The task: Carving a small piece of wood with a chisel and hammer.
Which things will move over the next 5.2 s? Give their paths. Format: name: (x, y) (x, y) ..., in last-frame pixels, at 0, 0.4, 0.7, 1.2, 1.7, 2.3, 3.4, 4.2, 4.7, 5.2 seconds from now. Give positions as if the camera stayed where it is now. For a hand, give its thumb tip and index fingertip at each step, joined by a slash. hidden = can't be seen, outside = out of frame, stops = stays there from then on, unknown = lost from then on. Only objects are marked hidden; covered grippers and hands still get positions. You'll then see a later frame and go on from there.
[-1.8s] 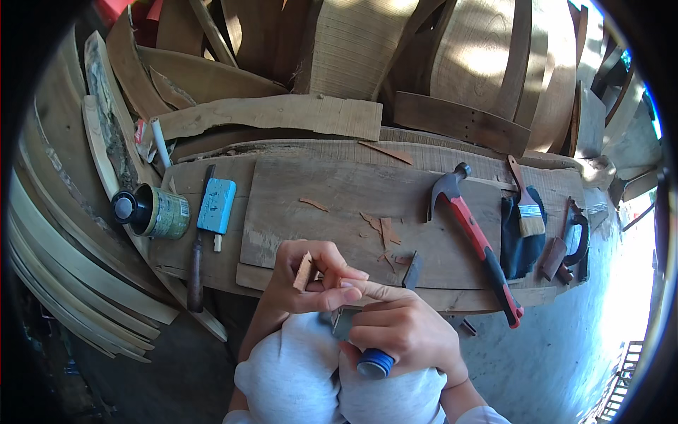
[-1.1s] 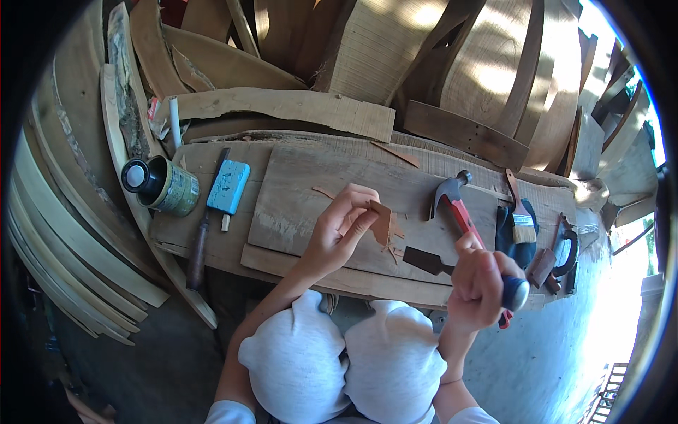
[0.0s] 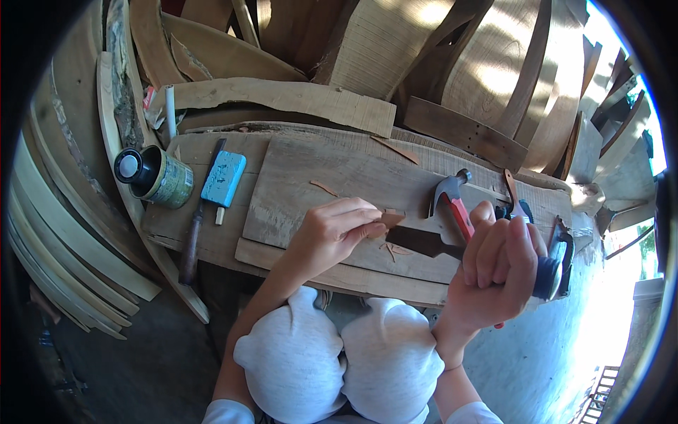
wide chisel with blue handle: (464, 253) (470, 250) (474, 250) (477, 246) (484, 250) (455, 247) (474, 260) (472, 253) (480, 260) (480, 262)
small thin reddish wood strip: (388, 219) (389, 231) (392, 232) (393, 230) (400, 234) (396, 231) (402, 240) stops
left hand: (380, 233)/(381, 219) (382, 237)/(385, 225) (380, 238)/(387, 224) (382, 241)/(391, 228) (385, 238)/(391, 226) (382, 239)/(389, 225) (389, 244)/(396, 231) (392, 246)/(399, 235) stops
right hand: (531, 224)/(512, 276) (534, 211)/(518, 264) (547, 213)/(531, 264) (547, 204)/(534, 266) (549, 208)/(534, 266) (520, 206)/(501, 251) (535, 226)/(521, 278) (536, 229)/(519, 271) (544, 232)/(528, 276) (534, 229)/(522, 275)

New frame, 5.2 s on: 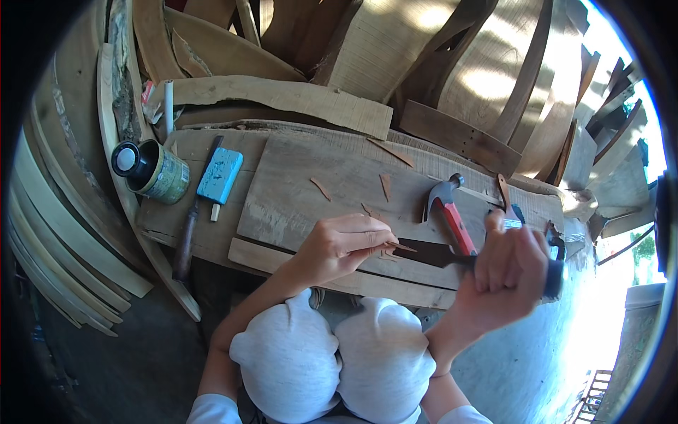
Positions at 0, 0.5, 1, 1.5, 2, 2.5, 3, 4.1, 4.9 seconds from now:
wide chisel with blue handle: (471, 262) (460, 251) (461, 245) (479, 267) (458, 245) (476, 257) (469, 251) (445, 240) (439, 228)
small thin reddish wood strip: (396, 245) (391, 226) (385, 207) (386, 215) (381, 215) (387, 225) (370, 219) (376, 227) (378, 229)
left hand: (386, 248)/(394, 239) (382, 234)/(383, 223) (380, 218)/(372, 211) (377, 220)/(370, 210) (375, 222)/(371, 211) (378, 228)/(380, 218) (370, 223)/(367, 215) (366, 227)/(366, 220) (365, 230)/(363, 222)
right hand: (524, 230)/(512, 275) (512, 219)/(501, 261) (514, 222)/(501, 263) (545, 258)/(523, 298) (522, 228)/(507, 269) (535, 231)/(522, 271) (524, 228)/(514, 267) (491, 205)/(482, 242) (483, 182)/(482, 227)

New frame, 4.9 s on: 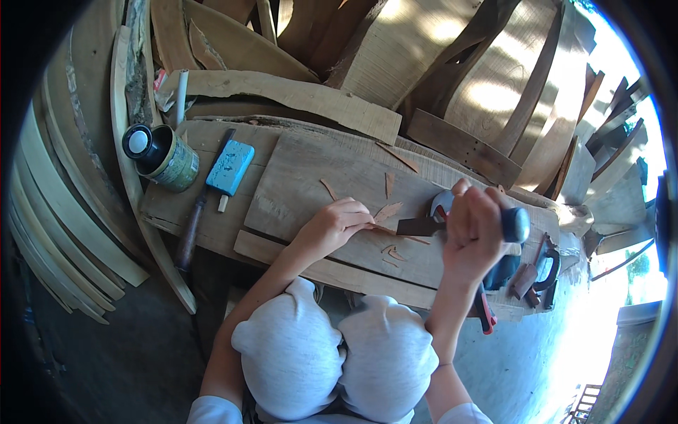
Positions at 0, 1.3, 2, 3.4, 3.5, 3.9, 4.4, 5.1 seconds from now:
wide chisel with blue handle: (447, 226) (470, 227) (443, 221) (462, 258) (458, 257) (452, 257) (449, 272) (472, 301)
small thin reddish wood strip: (383, 229) (389, 230) (389, 230) (389, 213) (389, 214) (390, 214) (389, 215) (383, 214)
left hand: (371, 229)/(370, 222) (369, 228)/(368, 221) (368, 228)/(367, 221) (365, 214)/(365, 208) (366, 214)/(364, 208) (366, 211)/(365, 206) (365, 214)/(364, 209) (359, 213)/(363, 207)
right hand: (489, 186)/(487, 227) (513, 194)/(505, 230) (476, 179)/(473, 214) (487, 230)/(478, 265) (481, 226)/(474, 260) (461, 232)/(462, 263) (439, 260)/(449, 282) (494, 310)/(482, 310)

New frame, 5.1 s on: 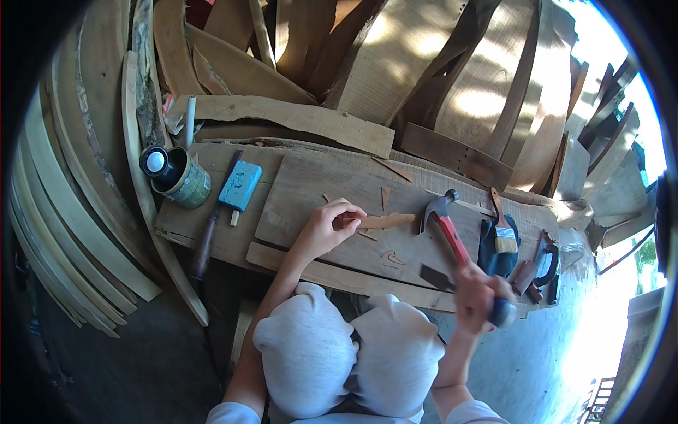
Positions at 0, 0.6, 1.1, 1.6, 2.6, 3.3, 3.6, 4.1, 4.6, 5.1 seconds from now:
wide chisel with blue handle: (464, 293) outside outside outside (508, 321) (451, 271) (458, 274) (456, 247) (429, 239) (415, 234)
small thin reddish wood strip: (381, 222) (385, 224) (383, 215) (380, 214) (384, 223) (363, 238) (386, 238) (383, 235) (370, 242) (368, 243)
left hand: (359, 222)/(362, 217) (360, 224)/(363, 218) (359, 217)/(362, 211) (359, 217)/(360, 212) (351, 222)/(356, 217) (358, 240)/(357, 235) (362, 242)/(362, 238) (361, 246)/(361, 244) (367, 251)/(362, 234) (367, 250)/(360, 237)
right hand: (484, 298)/(476, 301) outside outside outside (580, 354)/(542, 349) (487, 265)/(480, 287) (495, 267)/(485, 287) (492, 237)/(490, 260) (458, 212)/(463, 241) (443, 204)/(449, 234)

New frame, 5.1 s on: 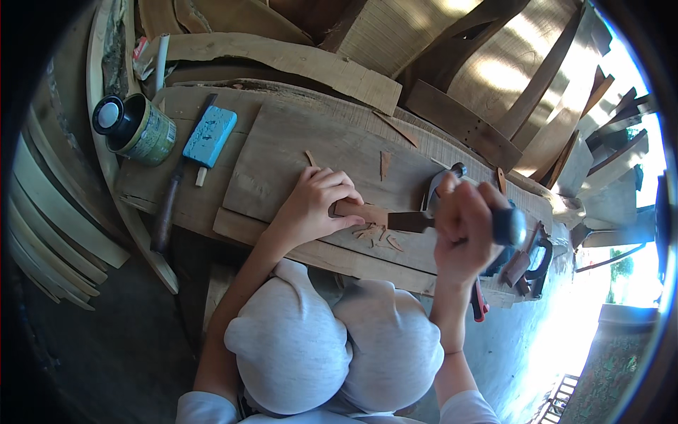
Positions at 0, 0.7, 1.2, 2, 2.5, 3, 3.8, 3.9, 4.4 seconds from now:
wide chisel with blue handle: (436, 223) (510, 252) (444, 218) (454, 222) (448, 224) (447, 220) (433, 226) (435, 223) (453, 232)
small thin reddish wood strip: (362, 213) (379, 215) (366, 213) stops
left hand: (360, 222)/(354, 205) (366, 223)/(358, 206) (276, 240)/(270, 222) outside/(274, 417) outside/(287, 418) outside/(377, 423) outside outside (153, 386)/(181, 387)
right hand: (479, 192)/(477, 229) (573, 238)/(556, 278) (473, 183)/(477, 222) (469, 184)/(464, 224) (455, 182)/(451, 222) (461, 178)/(458, 216) (441, 182)/(441, 214) (442, 182)/(442, 214) (466, 199)/(468, 232)

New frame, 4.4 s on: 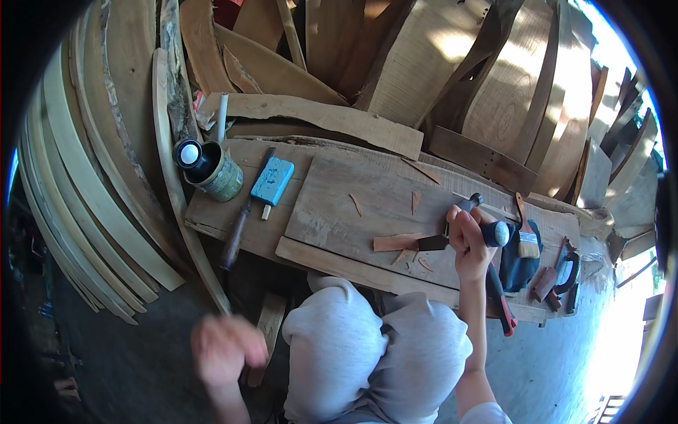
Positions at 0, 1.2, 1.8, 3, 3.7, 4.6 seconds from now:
wide chisel with blue handle: (456, 241) (497, 252) (459, 233) (462, 235) (492, 241) (457, 237)
left hand: (211, 347)/(236, 348) (396, 247)/(395, 240) (391, 248)/(394, 242) stops
right hand: (461, 212)/(470, 240) (538, 241)/(530, 266) (498, 203)/(494, 235) (492, 207)/(488, 238) (513, 220)/(509, 244) (484, 209)/(481, 238)

